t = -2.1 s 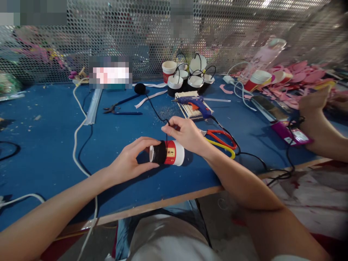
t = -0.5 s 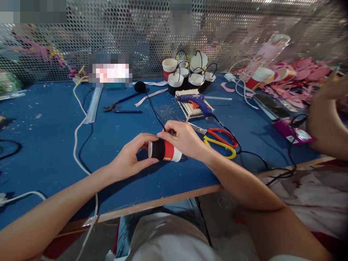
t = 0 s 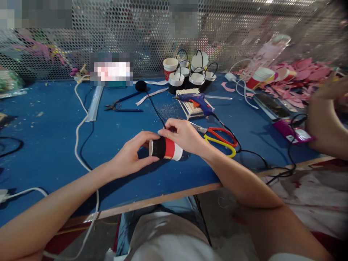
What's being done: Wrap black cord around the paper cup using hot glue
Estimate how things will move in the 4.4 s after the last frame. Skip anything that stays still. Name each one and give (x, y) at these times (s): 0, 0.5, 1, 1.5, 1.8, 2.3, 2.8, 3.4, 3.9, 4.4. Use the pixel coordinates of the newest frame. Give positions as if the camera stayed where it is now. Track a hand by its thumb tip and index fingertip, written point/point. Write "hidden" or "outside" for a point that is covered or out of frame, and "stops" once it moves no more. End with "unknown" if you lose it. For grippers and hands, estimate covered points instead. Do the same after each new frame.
red and white paper cup wrapped in black cord: (166, 149) (169, 156) (162, 144) (162, 142) (161, 141) (157, 134) stops
blue hot glue gun: (198, 102) (198, 102) (196, 100) (197, 96) (197, 88) (191, 120) (190, 127) (190, 130) (191, 133) (192, 130)
black cord: (156, 109) (152, 115) (147, 108) stops
left hand: (158, 158)/(160, 139) (159, 165)/(168, 145) (153, 154)/(158, 136) (154, 152)/(158, 135) (153, 151)/(157, 133) (150, 144)/(152, 129) (149, 144)/(153, 130) (151, 144)/(151, 127) (151, 143)/(148, 125) (152, 145)/(152, 127)
right hand: (158, 131)/(168, 135) (153, 134)/(162, 137) (199, 99)/(200, 99) (199, 106)/(202, 98) (196, 106)/(196, 102) (182, 130)/(186, 133) (184, 135)/(185, 136) (184, 140)/(188, 139) (185, 143)/(192, 144) (184, 141)/(189, 139)

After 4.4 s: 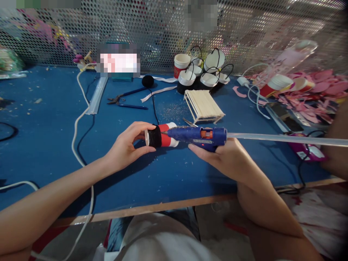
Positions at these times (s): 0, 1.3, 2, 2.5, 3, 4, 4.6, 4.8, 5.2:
red and white paper cup wrapped in black cord: (162, 136) (165, 141) (166, 141) (162, 136) (161, 134) (164, 140) (165, 141) (167, 143) (171, 153)
blue hot glue gun: (201, 136) (198, 133) (198, 133) (201, 137) (200, 140) (202, 122) (207, 100) (210, 103) (210, 103)
left hand: (155, 149)/(157, 129) (154, 148)/(161, 139) (153, 149)/(161, 138) (155, 149)/(158, 130) (155, 145)/(153, 126) (157, 152)/(160, 134) (156, 152)/(160, 135) (155, 153)/(162, 139) (156, 160)/(168, 152)
right hand: (191, 148)/(196, 146) (193, 143)/(192, 144) (195, 144)/(191, 143) (192, 148)/(196, 142) (191, 150)/(200, 154) (192, 135)/(197, 139) (206, 100)/(213, 102) (184, 107)/(186, 118) (162, 134)/(160, 139)

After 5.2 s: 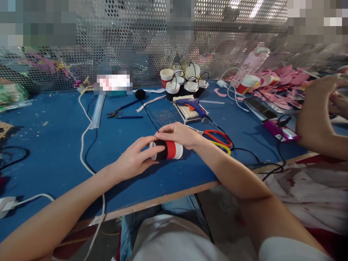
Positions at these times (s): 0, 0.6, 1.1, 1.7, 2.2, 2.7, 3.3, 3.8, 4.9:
red and white paper cup wrapped in black cord: (167, 150) (167, 152) (170, 154) (168, 152) (167, 152) (166, 147) (168, 157) (165, 154) (152, 134)
blue hot glue gun: (193, 107) (193, 107) (193, 107) (193, 107) (193, 107) (193, 107) (193, 107) (193, 107) (183, 108)
black cord: (150, 117) (161, 112) (158, 116) (154, 118) (154, 119) (151, 120) (149, 115) (144, 111) (144, 111)
left hand: (155, 158)/(164, 149) (158, 160)/(159, 141) (159, 164)/(164, 147) (159, 162)/(164, 147) (161, 158)/(159, 144) (160, 159)/(158, 140) (161, 165)/(162, 145) (159, 163)/(161, 145) (146, 143)/(148, 131)
right hand: (157, 134)/(157, 140) (168, 119)/(171, 126) (164, 127)/(168, 133) (160, 133)/(165, 138) (160, 135)/(164, 140) (161, 132)/(165, 136) (158, 134)/(162, 138) (166, 121)/(166, 126) (178, 119)/(181, 122)

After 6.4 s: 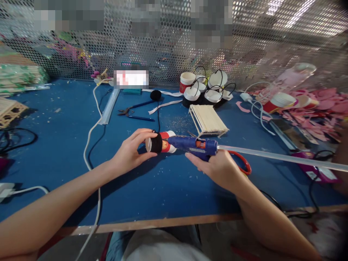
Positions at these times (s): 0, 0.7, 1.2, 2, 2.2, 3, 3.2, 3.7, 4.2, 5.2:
red and white paper cup wrapped in black cord: (162, 143) (161, 142) (164, 146) (162, 143) (161, 141) (163, 143) (164, 145) (166, 148) (165, 148) (175, 168)
blue hot glue gun: (196, 146) (196, 148) (197, 145) (196, 149) (195, 150) (199, 147) (199, 146) (199, 136) (211, 113) (220, 124)
black cord: (158, 117) (158, 117) (158, 117) (158, 117) (158, 117) (158, 117) (158, 117) (158, 117) (158, 117) (163, 122)
left hand: (156, 153)/(158, 137) (156, 153)/(154, 135) (156, 156)/(160, 141) (158, 152)/(154, 135) (157, 149)/(152, 134) (158, 154)/(155, 135) (158, 157)/(158, 137) (159, 159)/(161, 141) (159, 160)/(159, 140) (163, 176)/(173, 161)
right hand: (186, 154)/(189, 155) (195, 158)/(185, 159) (190, 155)/(188, 153) (205, 157)/(184, 157) (200, 159)/(186, 159) (190, 156)/(190, 153) (190, 154)/(190, 148) (190, 147)/(194, 148) (209, 115)/(215, 120) (170, 144)/(166, 149)

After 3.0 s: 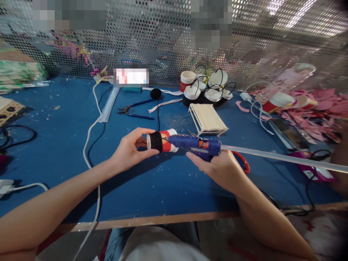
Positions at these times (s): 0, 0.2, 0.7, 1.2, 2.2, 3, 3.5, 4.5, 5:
red and white paper cup wrapped in black cord: (163, 141) (163, 143) (166, 146) (165, 145) (174, 165) (175, 168) (173, 158) (174, 166) (174, 166)
blue hot glue gun: (198, 145) (198, 144) (198, 134) (211, 111) (220, 122) stops
black cord: (158, 115) (158, 115) (158, 115) (158, 115) (164, 121) (166, 123) (172, 119) stops
left hand: (158, 152)/(155, 133) (158, 155)/(158, 135) (158, 157)/(161, 138) (158, 157)/(159, 138) (162, 174)/(172, 159) (161, 173)/(175, 167) (162, 169)/(166, 143) (164, 177)/(172, 157) (165, 172)/(166, 150)
right hand: (189, 154)/(189, 151) (190, 151)/(190, 146) (189, 145)/(194, 146) (209, 113)/(215, 119) (170, 141)/(166, 147) (167, 153)/(163, 149) (178, 131)/(179, 137) (174, 134)/(179, 141) (169, 140)/(174, 146)

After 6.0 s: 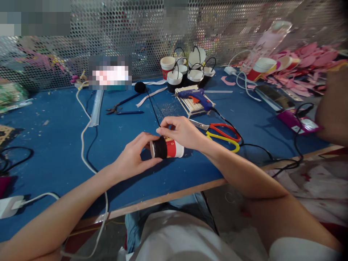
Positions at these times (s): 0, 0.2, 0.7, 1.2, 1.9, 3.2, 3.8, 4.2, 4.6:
red and white paper cup wrapped in black cord: (167, 148) (171, 153) (168, 149) (162, 141) (158, 135) (155, 131) (154, 131) (154, 131) (156, 133)
blue hot glue gun: (198, 96) (198, 96) (198, 96) (195, 94) (187, 104) (185, 124) (184, 127) (186, 129) (187, 126)
black cord: (154, 110) (154, 110) (147, 107) stops
left hand: (160, 160)/(161, 140) (162, 165)/(166, 143) (160, 161)/(163, 140) (153, 151)/(156, 134) (151, 145)/(154, 132) (150, 143)/(151, 128) (151, 143)/(148, 125) (151, 141)/(147, 126) (152, 145)/(151, 128)
right hand: (157, 129)/(162, 134) (156, 131)/(162, 134) (178, 100)/(180, 106) (199, 103)/(203, 104) (184, 115)/(186, 116) (186, 133)/(180, 137) (184, 135)/(186, 139) (186, 139)/(186, 140) (185, 134)/(183, 138)

